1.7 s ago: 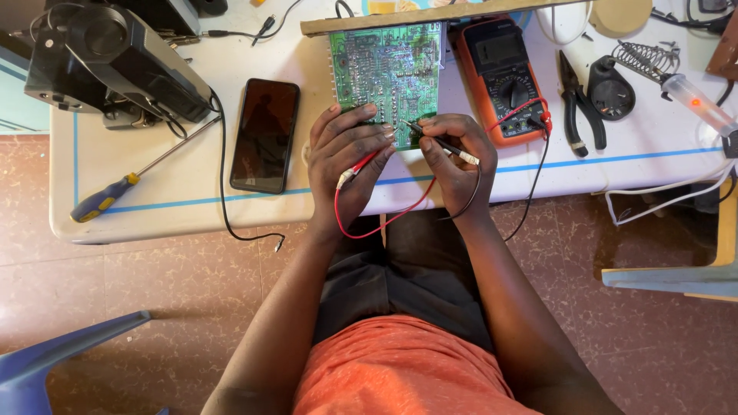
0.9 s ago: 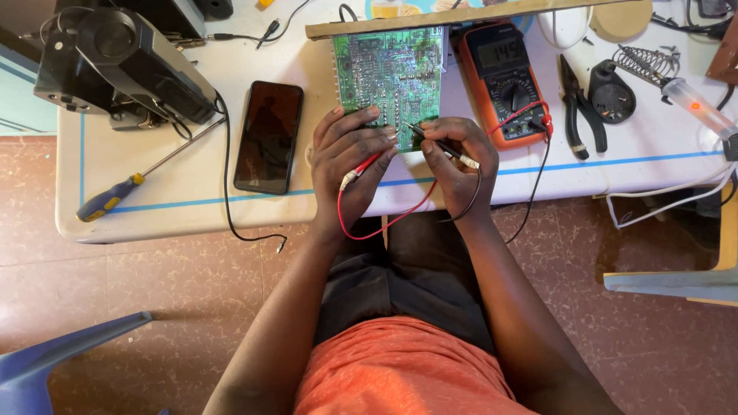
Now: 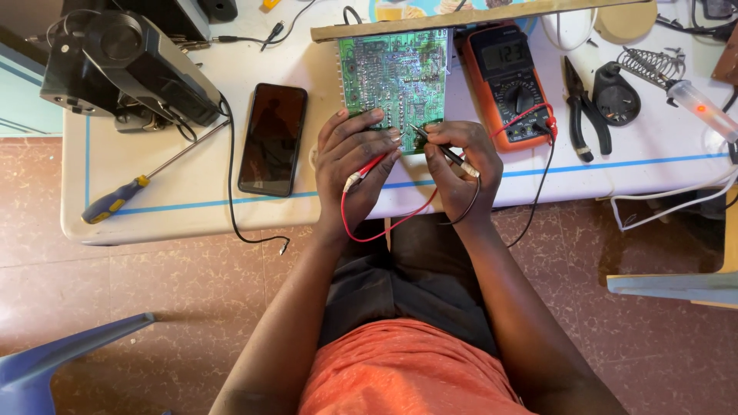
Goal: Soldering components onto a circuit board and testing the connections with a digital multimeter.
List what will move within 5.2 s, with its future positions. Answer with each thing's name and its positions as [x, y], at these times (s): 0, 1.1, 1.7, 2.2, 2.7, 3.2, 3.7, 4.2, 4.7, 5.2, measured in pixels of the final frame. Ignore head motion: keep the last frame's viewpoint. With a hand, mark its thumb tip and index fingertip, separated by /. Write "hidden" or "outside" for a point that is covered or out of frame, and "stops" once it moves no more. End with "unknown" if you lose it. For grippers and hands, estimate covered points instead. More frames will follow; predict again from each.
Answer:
black multimeter probe: [449, 153] [434, 146] [437, 154] [439, 153] [442, 154] [444, 150] [443, 150] [445, 151] [508, 148] [490, 147]
right hand: [426, 142]/[433, 138] [417, 126]/[418, 123] [417, 134]/[420, 134] [420, 136]/[421, 136] [422, 138]/[424, 136] [422, 137]/[426, 135] [420, 136]/[424, 133] [424, 138]/[429, 135] [495, 142]/[497, 138] [478, 149]/[477, 138]

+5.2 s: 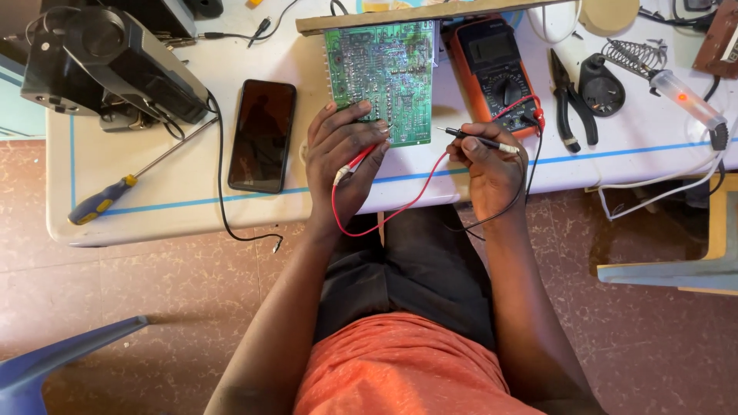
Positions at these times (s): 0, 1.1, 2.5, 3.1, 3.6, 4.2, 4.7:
black multimeter probe: [479, 139] [440, 157] [444, 169] [465, 141] [433, 140] [432, 147] [432, 141]
right hand: [467, 141]/[466, 131] [421, 147]/[423, 142] [425, 151]/[433, 151] [451, 123]/[457, 123] [408, 130]/[421, 128] [409, 131]/[419, 133] [409, 126]/[421, 127]

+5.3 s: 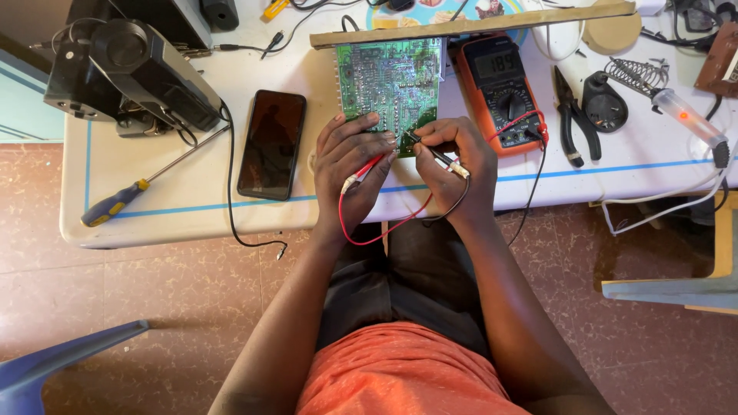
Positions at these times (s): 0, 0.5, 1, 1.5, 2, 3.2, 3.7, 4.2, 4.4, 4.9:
black multimeter probe: [439, 156] [439, 155] [440, 152] [442, 144] [474, 128] [470, 133] [469, 134] [470, 128] [471, 128] [456, 138]
right hand: [420, 142]/[429, 143] [418, 142]/[429, 143] [416, 140]/[429, 140] [421, 129]/[432, 133] [471, 120]/[465, 120] [456, 132]/[458, 125] [455, 129]/[462, 126] [470, 129]/[459, 114] [471, 129]/[461, 113] [452, 136]/[448, 122]

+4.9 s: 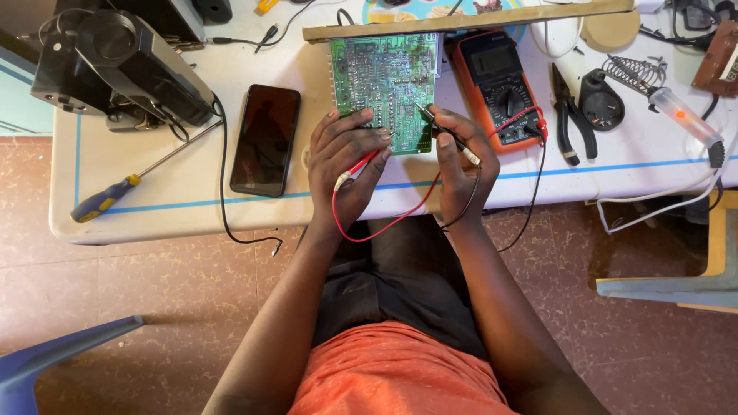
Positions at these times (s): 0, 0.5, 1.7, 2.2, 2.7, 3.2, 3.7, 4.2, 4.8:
black multimeter probe: [450, 135] [458, 133] [462, 117] [455, 102] [463, 115] [450, 114] [446, 108] [449, 104] [441, 96]
right hand: [445, 133]/[442, 119] [454, 130]/[446, 115] [455, 111]/[448, 104] [444, 92]/[438, 92] [447, 102]/[443, 98] [432, 99]/[434, 100] [429, 97]/[430, 100] [429, 92]/[432, 99] [419, 86]/[419, 89]

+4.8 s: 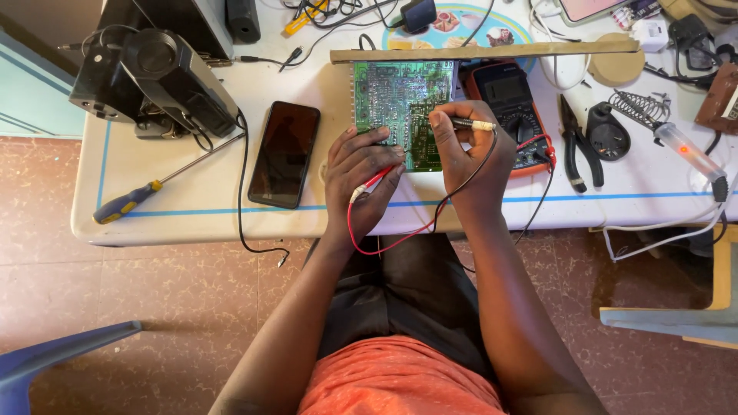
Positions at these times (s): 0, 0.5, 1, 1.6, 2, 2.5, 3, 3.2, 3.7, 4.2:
right hand: [440, 111]/[439, 113] [435, 106]/[435, 111] [437, 109]/[436, 116] [452, 114]/[458, 114] [447, 105]/[453, 107] [445, 103]/[449, 107] [449, 106]/[452, 107] [448, 108]/[452, 108] [448, 112]/[451, 116] [450, 110]/[452, 109]

